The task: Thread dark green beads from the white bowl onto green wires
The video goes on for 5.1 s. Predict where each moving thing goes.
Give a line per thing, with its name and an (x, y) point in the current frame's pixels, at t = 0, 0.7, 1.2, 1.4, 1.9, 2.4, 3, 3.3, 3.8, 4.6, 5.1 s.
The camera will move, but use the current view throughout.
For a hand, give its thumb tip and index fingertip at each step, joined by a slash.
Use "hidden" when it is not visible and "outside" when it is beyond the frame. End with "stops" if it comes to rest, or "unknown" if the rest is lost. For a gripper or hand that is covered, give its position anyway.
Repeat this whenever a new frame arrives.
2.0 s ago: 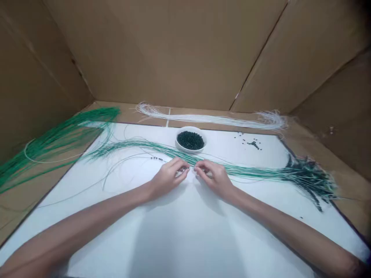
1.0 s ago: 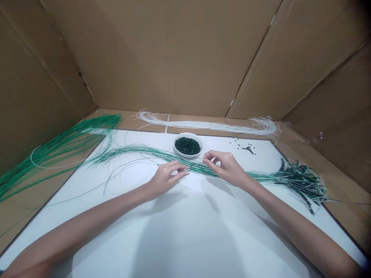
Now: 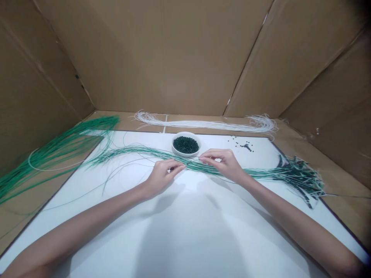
green wire with dark beads: (190, 161) (189, 159) (189, 158) (189, 159) (189, 159) (190, 158) (190, 159) (197, 162) (198, 168) (190, 168) (195, 170)
left hand: (184, 168)/(186, 170) (174, 165)/(179, 163) (175, 163)/(179, 160) (175, 162)/(177, 163) (178, 166)/(176, 163) (168, 163)/(176, 157) (176, 166)/(180, 159) (198, 171)/(199, 164) (196, 176)/(197, 174) (165, 173)/(170, 160) (170, 173)/(173, 172)
right hand: (202, 159)/(199, 163) (208, 155)/(206, 159) (209, 154)/(208, 158) (209, 155)/(207, 159) (208, 156)/(207, 160) (210, 154)/(209, 158) (209, 156)/(208, 160) (205, 163)/(202, 167) (209, 170)/(204, 174) (221, 169)/(215, 173) (228, 173)/(224, 175)

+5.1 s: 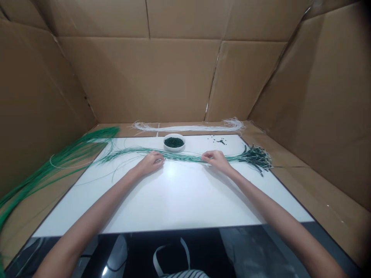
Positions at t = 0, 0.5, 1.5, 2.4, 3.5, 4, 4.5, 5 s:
green wire with dark beads: (181, 158) (184, 157) (177, 161) (174, 161) (171, 155) (175, 150) (177, 151) (178, 152)
left hand: (163, 162)/(165, 163) (163, 160)/(166, 159) (161, 155)/(163, 156) (158, 150)/(158, 152) (163, 156)/(169, 155) (174, 154)/(176, 151) (176, 153)/(177, 158) (178, 153)/(179, 158)
right hand: (203, 157)/(202, 160) (206, 156)/(205, 159) (159, 158)/(164, 159) (169, 159)/(171, 164) (175, 155)/(174, 157) (179, 151)/(179, 146) (180, 154)/(181, 149) (180, 152)/(180, 151)

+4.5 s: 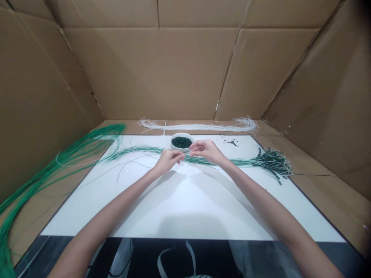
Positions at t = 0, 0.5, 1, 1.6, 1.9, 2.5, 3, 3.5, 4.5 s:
left hand: (185, 155)/(186, 160) (188, 155)/(188, 160) (187, 154)/(187, 156) (187, 155)/(187, 157) (186, 153)/(186, 154) (186, 149)/(187, 150) (188, 148)/(187, 138) (187, 149)/(189, 138) (178, 150)/(183, 146)
right hand: (190, 156)/(190, 150) (190, 155)/(189, 153) (192, 150)/(191, 150) (193, 149)/(193, 151) (193, 147)/(192, 139) (188, 156)/(181, 147) (193, 146)/(187, 146) (193, 146)/(191, 148) (198, 140)/(198, 142)

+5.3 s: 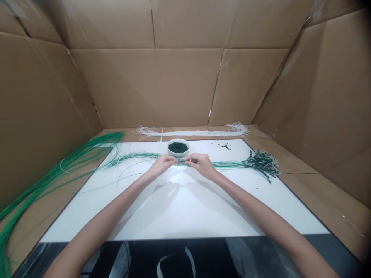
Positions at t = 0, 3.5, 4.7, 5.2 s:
white string: hidden hidden (162, 131) (168, 123)
left hand: (177, 162)/(179, 166) (139, 141)/(146, 143) (161, 133)/(162, 133) (151, 129)/(153, 130)

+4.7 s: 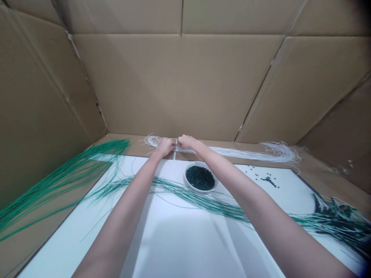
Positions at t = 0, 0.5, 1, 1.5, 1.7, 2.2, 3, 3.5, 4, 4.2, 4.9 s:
white string: (177, 144) (186, 136) (227, 128) (204, 151) (189, 138) (212, 141) (200, 162) (216, 156) (209, 175) (206, 173) (201, 156)
thin green wire: hidden hidden hidden hidden hidden hidden (150, 137) (205, 164) (205, 176) (199, 178) (180, 168)
left hand: (174, 147)/(176, 146) (163, 141)/(165, 143) (171, 128)/(172, 137) (189, 122)/(195, 120) (199, 133)/(204, 132) (148, 149)/(148, 147) (151, 136)/(151, 137) (217, 164)/(212, 164) (214, 178)/(209, 180) (201, 180)/(201, 180) (179, 167)/(180, 168)
right hand: (180, 146)/(179, 146) (211, 135)/(207, 135) (255, 126)/(249, 128) (234, 162)/(227, 162) (217, 150)/(209, 147) (202, 129)/(196, 137) (186, 142)/(177, 147) (214, 151)/(196, 140) (213, 171)/(206, 174) (218, 161)/(213, 162) (245, 150)/(236, 148)

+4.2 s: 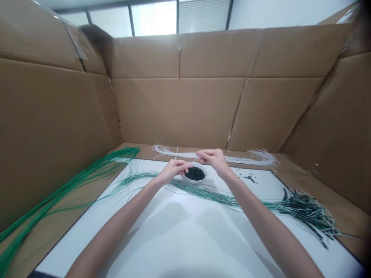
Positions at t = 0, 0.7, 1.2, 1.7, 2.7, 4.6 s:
white string: (193, 161) (191, 153) (191, 157) (195, 145) (205, 135) (222, 130)
thin green wire: (189, 164) (177, 159) (181, 160) (184, 157) (199, 154) (206, 131)
left hand: (189, 165)/(191, 168) (177, 159)/(178, 162) (177, 163)/(179, 166) (178, 163)/(180, 164) (195, 164)/(198, 165) (130, 139)/(132, 138)
right hand: (199, 152)/(197, 155) (212, 145)/(210, 146) (200, 146)/(200, 146) (212, 124)/(213, 124) (208, 114)/(210, 115) unknown

